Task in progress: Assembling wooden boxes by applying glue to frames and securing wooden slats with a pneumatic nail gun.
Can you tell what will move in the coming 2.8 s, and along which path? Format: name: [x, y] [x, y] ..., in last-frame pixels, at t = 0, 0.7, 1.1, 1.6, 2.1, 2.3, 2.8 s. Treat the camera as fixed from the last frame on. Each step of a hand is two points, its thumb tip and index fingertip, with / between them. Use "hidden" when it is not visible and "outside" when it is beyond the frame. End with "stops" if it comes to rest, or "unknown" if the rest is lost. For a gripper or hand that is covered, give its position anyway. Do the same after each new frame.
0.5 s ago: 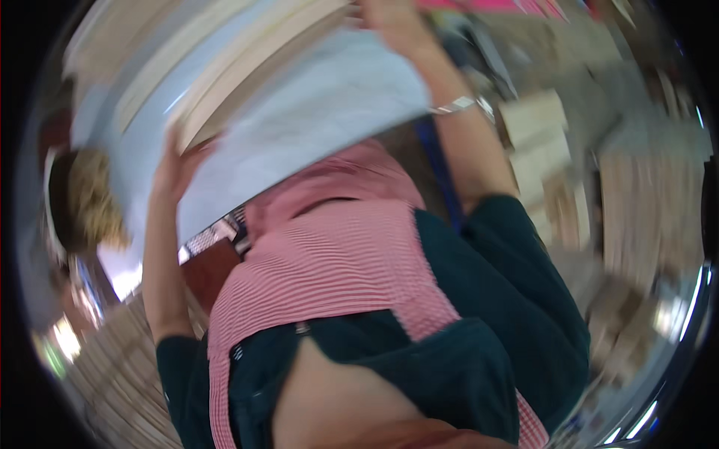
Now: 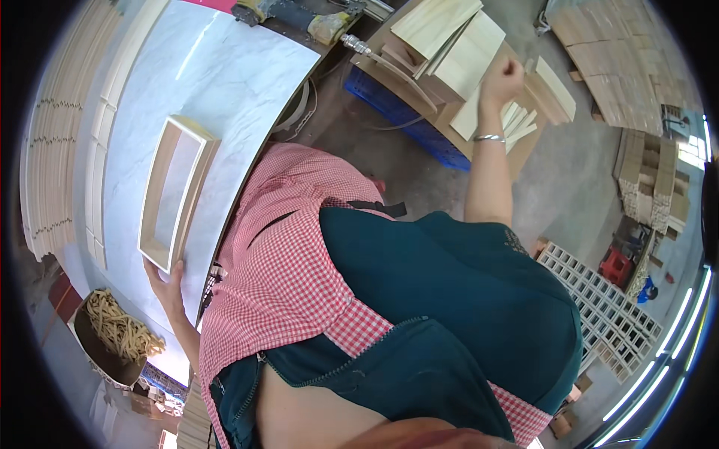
thin pale wooden panel: [436, 22] [436, 22] [436, 22] [432, 6] [436, 18] [432, 22] [452, 20]
left hand: [179, 264]/[147, 251] [186, 268]/[156, 261] [190, 269]/[153, 259] [188, 269]/[155, 261] [187, 268]/[157, 262] [188, 268]/[157, 262] [198, 257]/[165, 251]
right hand: [502, 56]/[502, 59] [462, 110]/[472, 119] [476, 60]/[485, 56] [391, 2]/outside [390, 26]/[400, 19] [421, 7]/[447, 16] [423, 16]/[445, 30]

